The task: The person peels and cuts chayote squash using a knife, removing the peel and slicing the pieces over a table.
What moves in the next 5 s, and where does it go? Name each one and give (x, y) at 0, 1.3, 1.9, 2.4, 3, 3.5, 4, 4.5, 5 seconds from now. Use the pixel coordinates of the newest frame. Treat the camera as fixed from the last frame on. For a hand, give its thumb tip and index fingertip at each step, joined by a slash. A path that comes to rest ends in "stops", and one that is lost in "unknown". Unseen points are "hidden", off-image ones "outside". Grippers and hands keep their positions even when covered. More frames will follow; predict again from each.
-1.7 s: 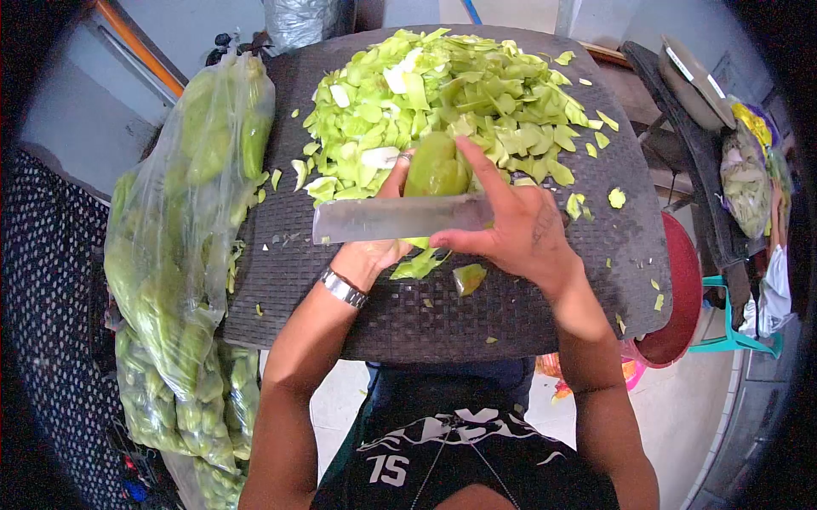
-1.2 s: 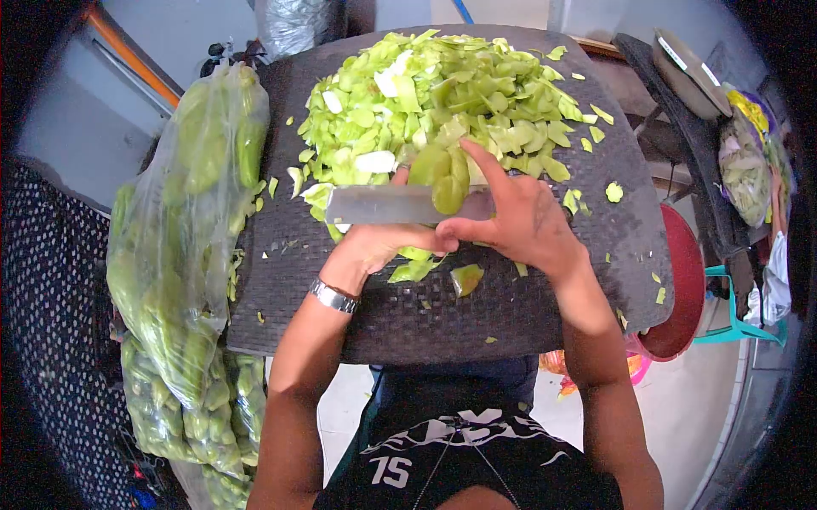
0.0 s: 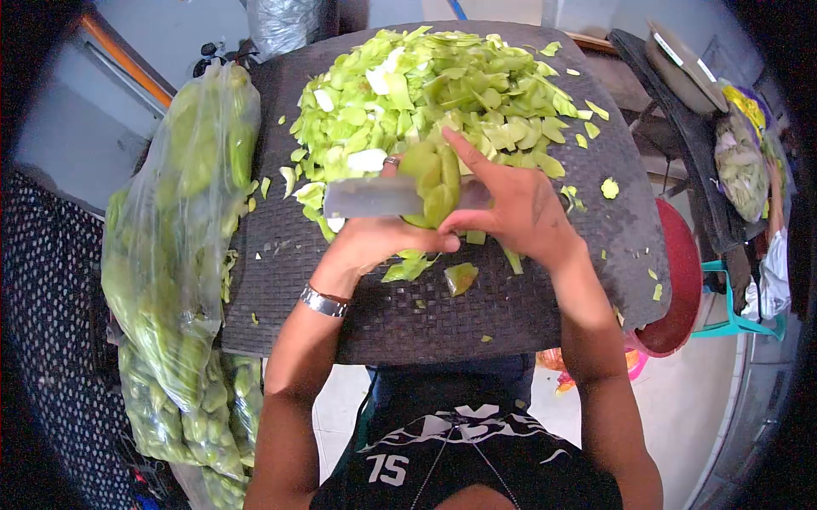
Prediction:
green chayote squash: (425, 178) (429, 205) (437, 188) (410, 182) (413, 198) (412, 203) (431, 200) (428, 204) (415, 180)
wide-bladed kitchen knife: (419, 196) (425, 168) (477, 119) (412, 206) (411, 243) (414, 228) (409, 153) (403, 159) (441, 119)
left hand: (445, 245)/(429, 167) (448, 245)/(431, 165) (460, 232)/(439, 152) (400, 187)/(419, 164) (391, 172)/(435, 173) (401, 276)/(426, 196) (439, 231)/(413, 175) (445, 223)/(412, 150) (446, 218)/(425, 162)
right hand: (447, 227)/(455, 129) (462, 213)/(449, 142) (500, 128)/(467, 153) (438, 239)/(452, 146) (440, 276)/(445, 159) (446, 263)/(441, 180) (443, 196)/(437, 159) (440, 206)/(466, 180) (468, 166)/(483, 166)

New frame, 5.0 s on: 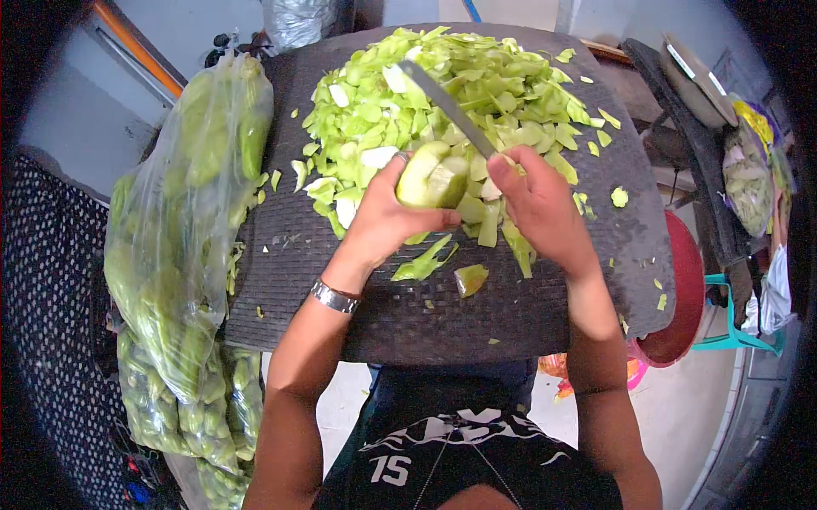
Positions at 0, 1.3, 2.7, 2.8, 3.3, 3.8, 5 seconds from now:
green chayote squash: (431, 180) (442, 202) (408, 181) (410, 183) (418, 174) (431, 193) (447, 219)
wide-bladed kitchen knife: (460, 120) (437, 139) (485, 119) (493, 119) (415, 195) (428, 203) (428, 187)
left hand: (461, 219)/(441, 162) (450, 235)/(443, 174) (383, 144)/(423, 150) (385, 144)/(428, 153) (387, 145)/(440, 152) (401, 154)/(459, 171) (420, 169)/(437, 156)
right hand: (486, 168)/(498, 169) (475, 170)/(468, 187) (517, 137)/(523, 156) (526, 137)/(522, 165) (437, 236)/(467, 142) (448, 234)/(476, 145) (465, 221)/(478, 163)

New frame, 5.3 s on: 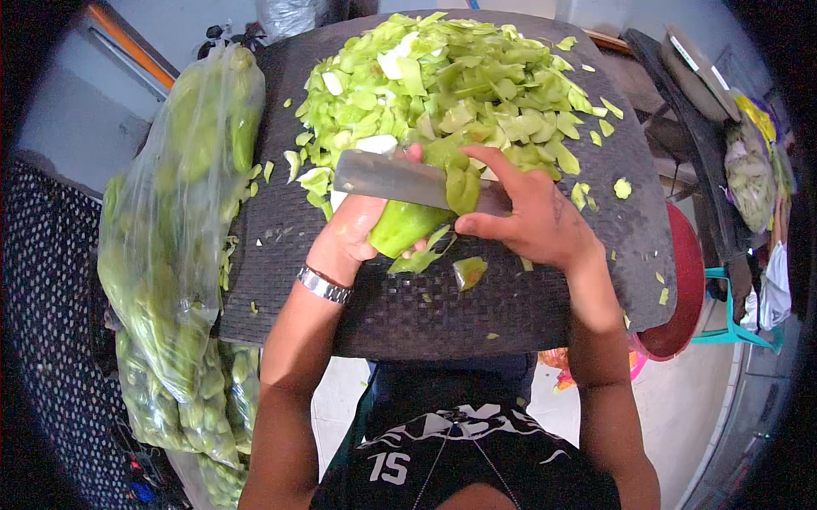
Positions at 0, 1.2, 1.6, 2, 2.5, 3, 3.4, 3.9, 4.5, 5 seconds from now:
green chayote squash: (416, 209) (466, 252) (405, 176) (381, 141) (424, 186) (422, 163) (418, 190) (401, 163) (400, 155) (388, 168)
wide-bladed kitchen knife: (428, 186) (460, 149) (482, 119) (445, 128) (453, 84) (410, 187) (427, 175) (495, 123) (394, 197) (406, 133)
left hand: (401, 161)/(434, 163) (471, 209)/(487, 193) (362, 130)/(432, 140) (336, 120)/(379, 114) (407, 152)/(440, 154) (393, 141)/(433, 141) (386, 142)/(435, 145) (374, 132)/(417, 138) (371, 138)/(422, 140) (358, 140)/(397, 139)
right hand: (456, 228)/(470, 156) (483, 188)/(495, 157) (508, 134)/(477, 173) (446, 166)/(431, 195) (460, 140)/(474, 156) (436, 225)/(461, 130) (453, 202)/(474, 121) (506, 165)/(519, 162) (418, 231)/(447, 178) (495, 171)/(498, 118)

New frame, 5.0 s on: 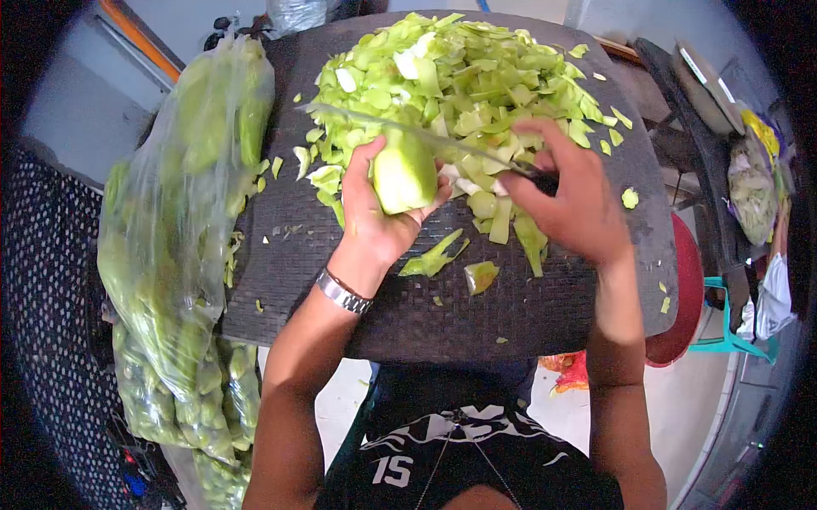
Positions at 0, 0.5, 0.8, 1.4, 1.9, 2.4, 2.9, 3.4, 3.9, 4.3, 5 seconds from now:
green chayote squash: (405, 170) (412, 166) (415, 158) (426, 165) (440, 175) (430, 172) (410, 170) (412, 173) (411, 163) (418, 161) (399, 169)
wide-bladed kitchen knife: (428, 136) (480, 83) (406, 199) (410, 208) (427, 186) (514, 112) (392, 227) (395, 228) (408, 220) (407, 214) (447, 172)
left hand: (375, 140)/(414, 140) (386, 139)/(432, 146) (379, 135)/(426, 134) (398, 138)/(438, 134) (404, 143)/(453, 147) (399, 137)/(456, 145) (383, 139)/(429, 149) (389, 143)/(431, 151) (382, 139)/(430, 135) (393, 143)/(435, 134) (367, 133)/(408, 130)
right hand: (515, 179)/(520, 126) (487, 153)/(506, 139) (439, 244)/(465, 155) (440, 234)/(463, 137) (463, 214)/(489, 132) (544, 132)/(526, 178) (423, 257)/(456, 198) (430, 254)/(457, 197) (446, 242)/(474, 196) (442, 240)/(477, 189) (474, 201)/(504, 173)

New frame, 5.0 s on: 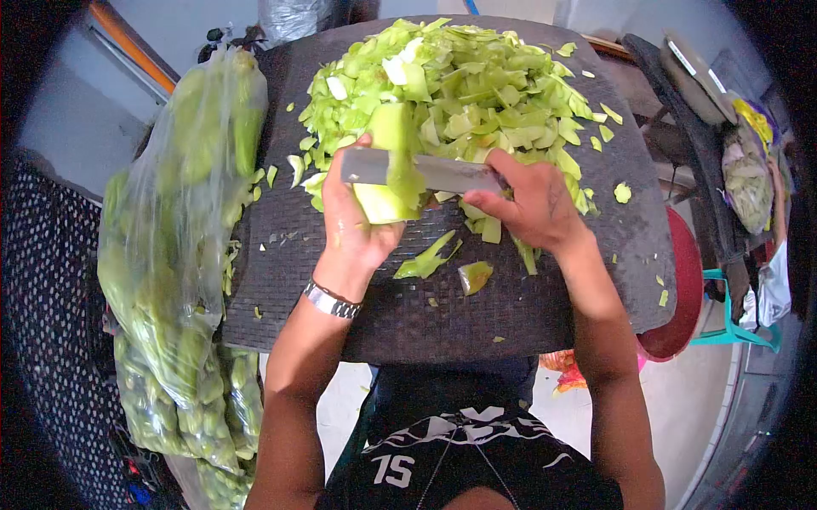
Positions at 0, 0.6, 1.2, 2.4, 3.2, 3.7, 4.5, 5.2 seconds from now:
green chayote squash: (388, 172) (425, 184) (400, 186) (404, 164) (428, 186) (399, 172) (404, 173) (414, 191)
wide-bladed kitchen knife: (437, 173) (495, 119) (404, 173) (407, 214) (469, 122) (460, 105) (388, 225) (431, 164)
left hand: (356, 138)/(397, 134) (394, 142)/(448, 150) (372, 143)/(414, 139) (371, 132)/(415, 133) (393, 140)/(443, 147) (371, 136)/(413, 140) (376, 146)/(415, 143) (384, 161)/(425, 153)
right hand: (463, 201)/(493, 172) (510, 148)/(520, 177) (446, 212)/(479, 185) (446, 228)/(475, 191) (499, 158)/(523, 169) (485, 155)/(510, 154) (418, 250)/(451, 203) (467, 191)/(495, 173)

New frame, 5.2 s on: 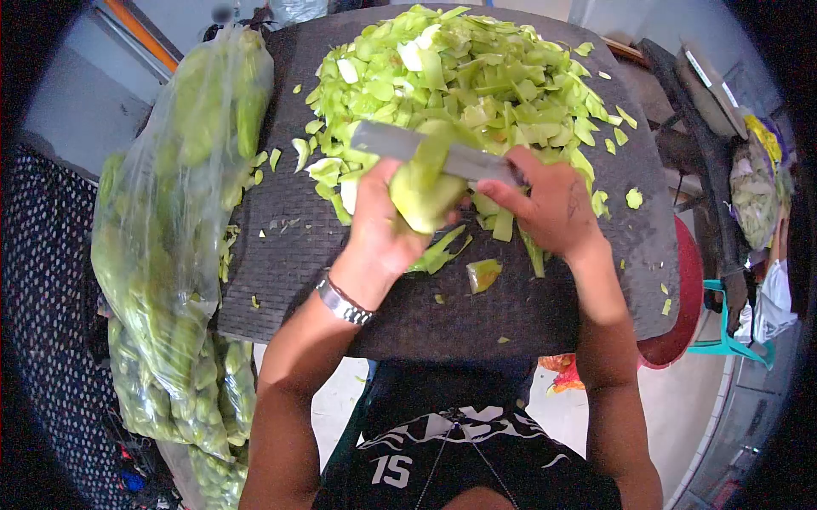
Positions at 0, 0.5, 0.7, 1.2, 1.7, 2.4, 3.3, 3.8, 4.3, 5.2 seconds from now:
green chayote squash: (428, 182) (434, 174) (430, 168) (415, 170) (431, 169) (428, 177) (439, 162) (429, 170) (425, 169) (436, 161)
wide-bladed kitchen knife: (447, 156) (465, 130) (424, 178) (458, 155) (504, 113) (480, 135) (417, 198) (480, 106) (497, 120) (407, 203)
left hand: (397, 149)/(442, 144) (404, 131)/(446, 140) (400, 134)/(444, 137) (373, 131)/(416, 127) (407, 126)/(454, 135) (403, 127)/(448, 138) (410, 133)/(449, 137) (407, 127)/(443, 141) (402, 125)/(446, 143) (407, 144)/(433, 131)
right hand: (483, 187)/(512, 169) (511, 152)/(490, 227) (463, 209)/(498, 195) (496, 187)/(524, 166) (530, 143)/(540, 181) (510, 164)/(539, 160) (453, 228)/(492, 194) (513, 156)/(533, 166) (527, 154)/(553, 157) (444, 237)/(483, 196)

